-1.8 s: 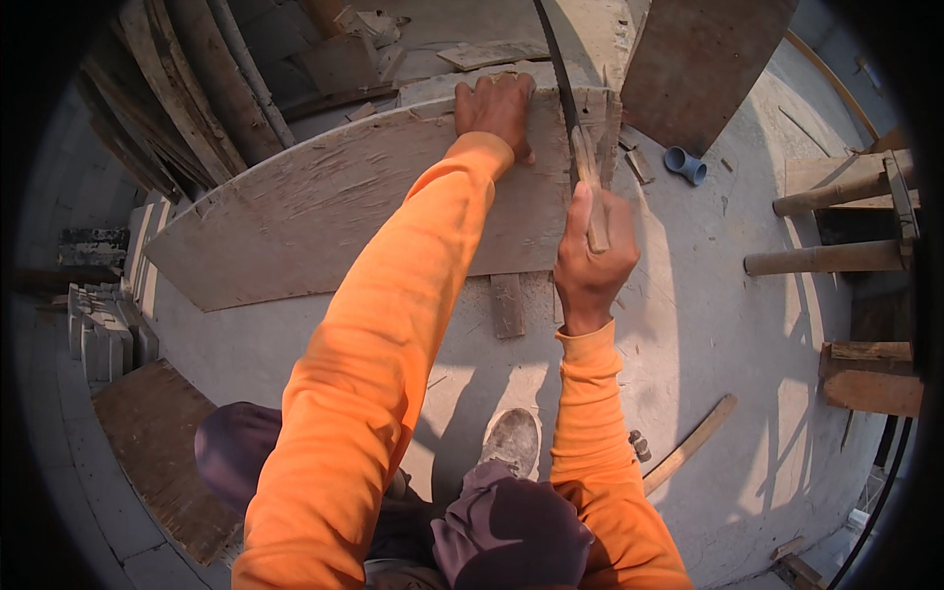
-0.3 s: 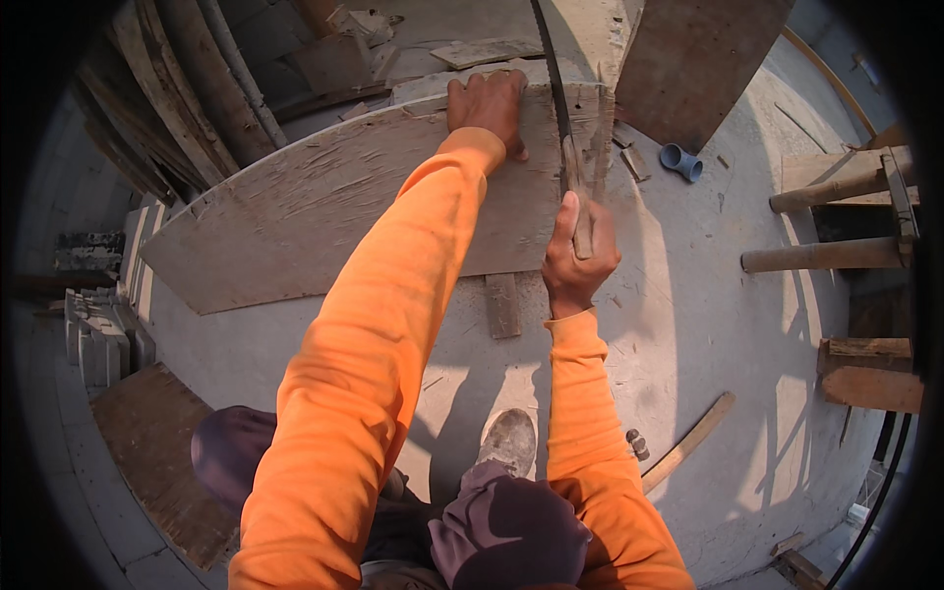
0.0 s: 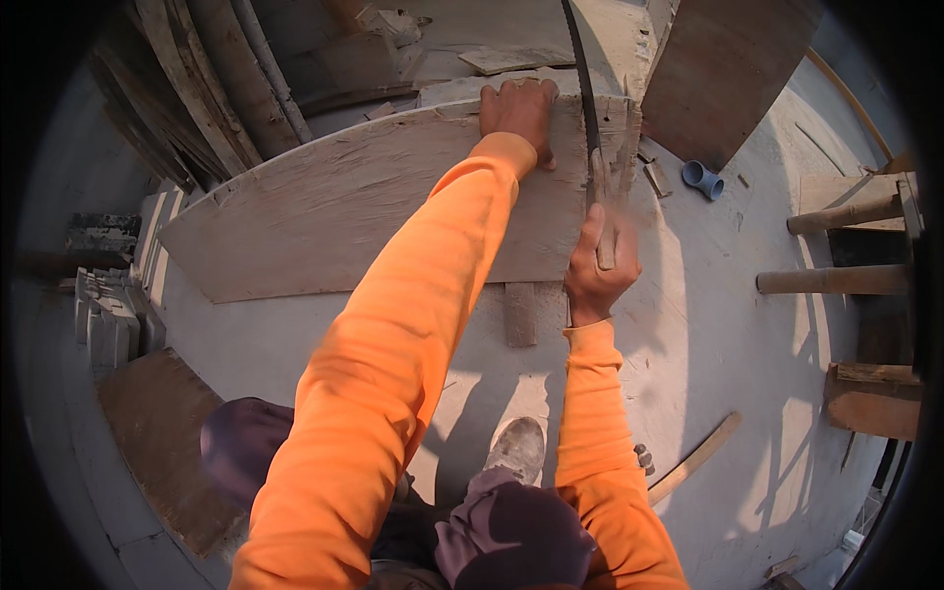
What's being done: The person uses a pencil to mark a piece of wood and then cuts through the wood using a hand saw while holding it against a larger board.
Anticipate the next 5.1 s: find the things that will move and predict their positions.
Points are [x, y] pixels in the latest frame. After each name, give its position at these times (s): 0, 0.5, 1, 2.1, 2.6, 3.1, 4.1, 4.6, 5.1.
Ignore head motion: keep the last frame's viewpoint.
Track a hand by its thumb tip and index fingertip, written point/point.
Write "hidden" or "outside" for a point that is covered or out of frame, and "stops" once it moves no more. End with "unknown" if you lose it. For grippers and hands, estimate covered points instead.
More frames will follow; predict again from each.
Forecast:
hand saw with wooden handle: [592, 130] [594, 139] [585, 118] [585, 158] [589, 160] [588, 137] [588, 165] [589, 153] [586, 174]
left hand: [548, 161]/[546, 100] [546, 170]/[547, 110] [538, 168]/[535, 108] [534, 176]/[532, 118] [538, 177]/[537, 115] [540, 172]/[539, 114] [539, 166]/[537, 108] stops
right hand: [593, 208]/[601, 213] [598, 214]/[597, 216] [583, 213]/[588, 216] [574, 241]/[588, 240] [580, 244]/[592, 242] [586, 234]/[596, 237] [587, 268]/[592, 273] [593, 248]/[596, 254] [588, 269]/[592, 274]

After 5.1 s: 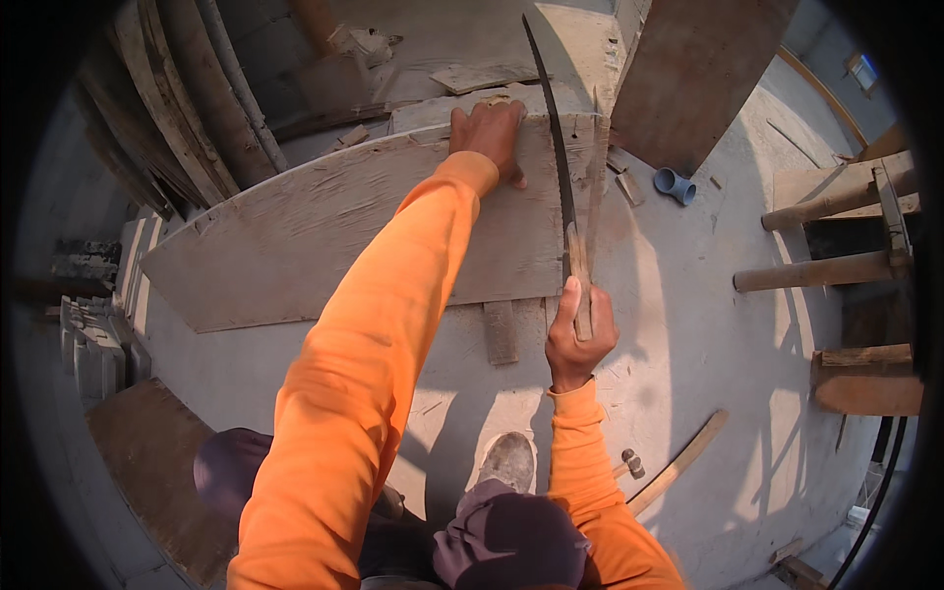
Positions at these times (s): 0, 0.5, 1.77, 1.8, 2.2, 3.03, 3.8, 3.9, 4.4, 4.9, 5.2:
hand saw with wooden handle: [566, 195] [569, 204] [579, 174] [578, 138] [575, 200] [583, 311] [568, 130] [572, 207] [574, 217] [576, 222] [568, 147]
right hand: [572, 288]/[576, 293] [578, 298]/[581, 303] [589, 275]/[591, 284] [590, 240]/[591, 253] [583, 282]/[586, 291] [584, 407]/[582, 410] [583, 206]/[585, 221] [582, 296]/[585, 304] [580, 305]/[582, 314] [582, 311]/[581, 323] [583, 230]/[586, 247]

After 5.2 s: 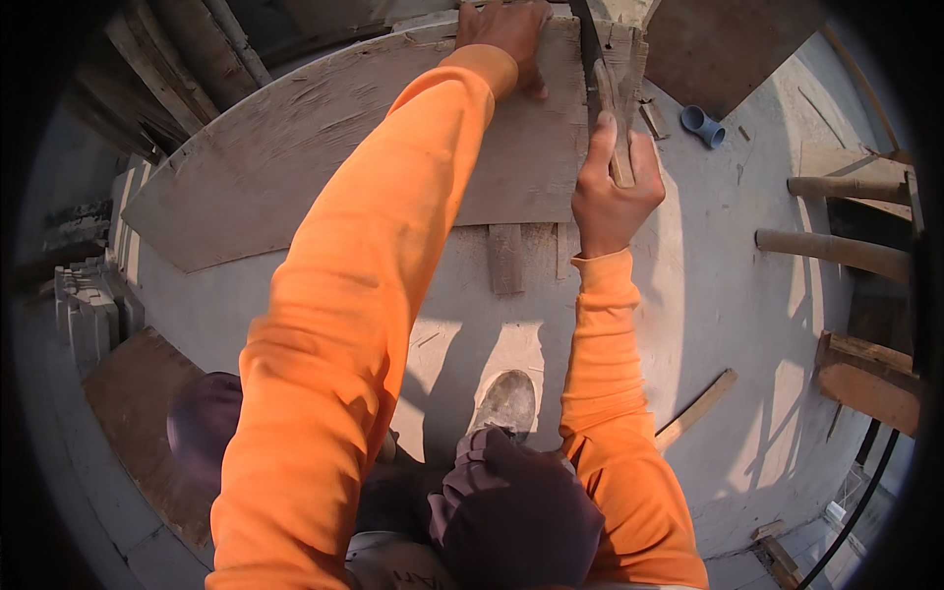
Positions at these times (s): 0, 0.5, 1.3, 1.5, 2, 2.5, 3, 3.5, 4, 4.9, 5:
hand saw with wooden handle: [592, 52] [593, 39] [597, 242] [598, 50] [598, 54] [593, 50] [595, 56] [586, 57] [582, 54] [596, 194] [594, 73]
right hand: [607, 145]/[609, 166] [602, 128]/[605, 147] [582, 351]/[584, 358] [605, 142]/[607, 163] [609, 137]/[609, 158] [603, 145]/[605, 169] [606, 143]/[611, 167] [607, 148]/[610, 168] [597, 146]/[601, 164] [592, 283]/[595, 291] [601, 166]/[605, 185]

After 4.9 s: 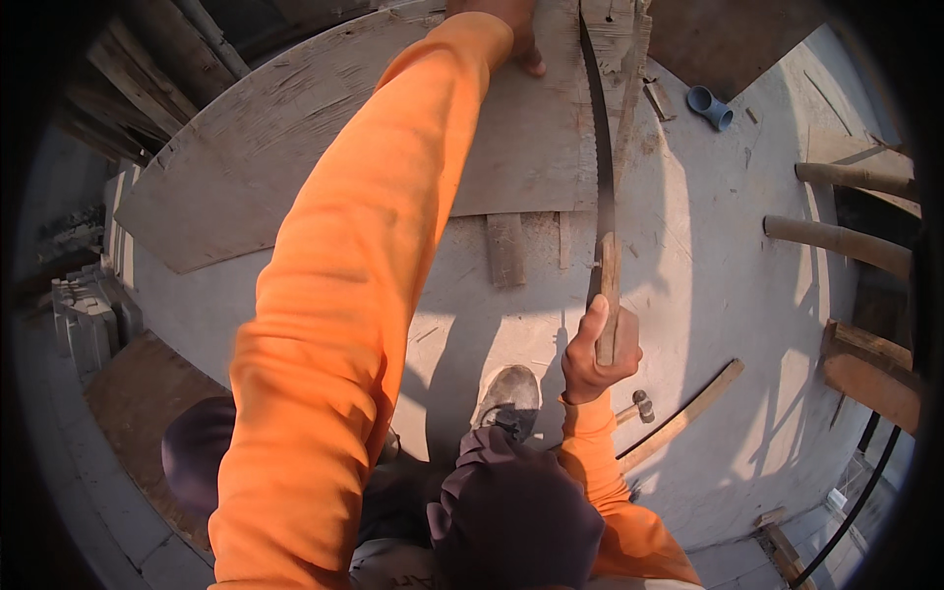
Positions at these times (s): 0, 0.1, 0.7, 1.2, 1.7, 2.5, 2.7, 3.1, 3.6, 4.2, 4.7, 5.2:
hand saw with wooden handle: [605, 184] [604, 55] [592, 36] [584, 26] [591, 148] [603, 76] [584, 87] [586, 50] [584, 37] [586, 91] [592, 86] [590, 74]
right hand: [600, 279]/[603, 286] [611, 156]/[615, 175] [602, 114]/[603, 132] [601, 84]/[608, 98] [608, 249]/[633, 222] [614, 151]/[635, 130] [604, 167]/[624, 144] [613, 128]/[630, 107] [601, 122]/[618, 101] [600, 177]/[619, 152] [605, 166]/[626, 143] [607, 151]/[623, 131]

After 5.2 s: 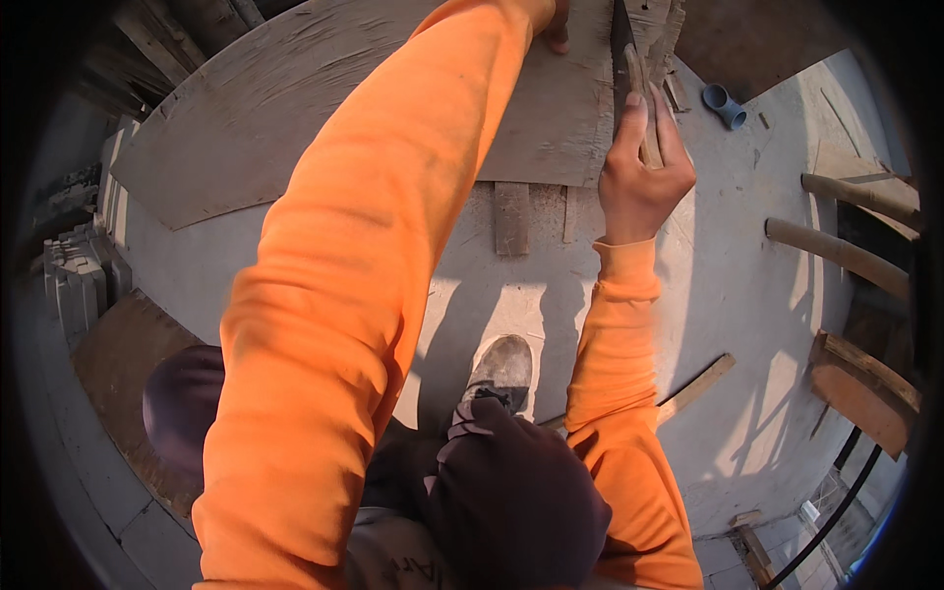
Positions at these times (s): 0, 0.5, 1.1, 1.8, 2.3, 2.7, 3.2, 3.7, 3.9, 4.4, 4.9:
hand saw with wooden handle: [622, 50] [629, 56] [620, 132] [623, 226] [621, 230] [620, 211] [630, 217] [623, 189] [625, 163] [625, 181] [623, 192]
right hand: [633, 127]/[649, 111] [635, 124]/[652, 109] [639, 226]/[652, 201] [615, 309]/[634, 285] [613, 316]/[629, 291] [610, 300]/[626, 277] [615, 312]/[630, 288] [618, 284]/[634, 257] [627, 243]/[643, 218] [624, 267]/[640, 244] [613, 268]/[630, 246]

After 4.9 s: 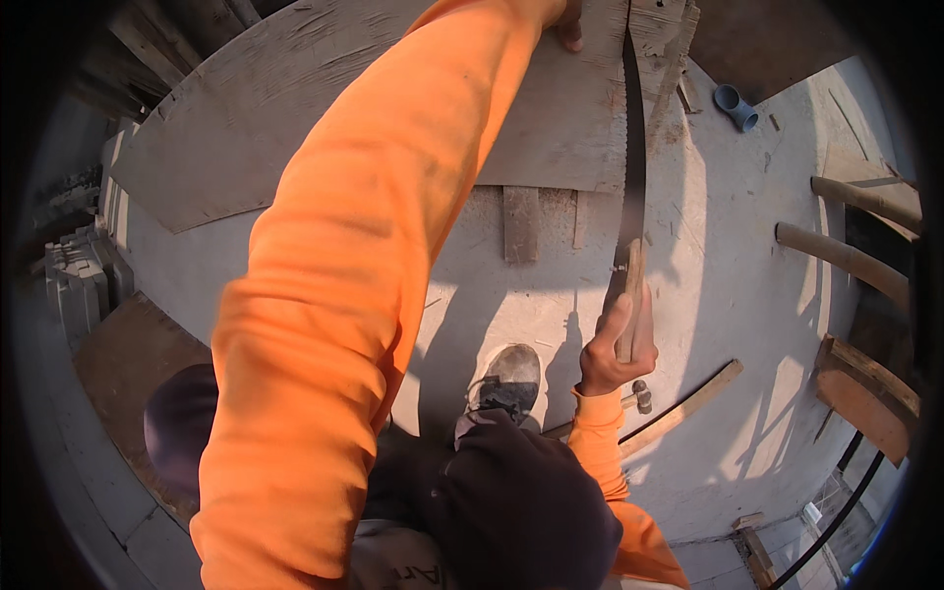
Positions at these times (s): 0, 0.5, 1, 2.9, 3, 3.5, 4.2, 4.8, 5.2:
hand saw with wooden handle: [634, 199] [629, 215] [626, 233] [630, 165] [622, 262] [618, 260] [653, 92] [638, 83] [641, 118]
right hand: [623, 277]/[641, 255] [621, 296]/[635, 273] [618, 313]/[634, 289] [641, 246]/[655, 224] [610, 350]/[624, 324] [607, 344]/[622, 321] [655, 162]/[667, 148] [648, 162]/[663, 146] [647, 185]/[661, 168]

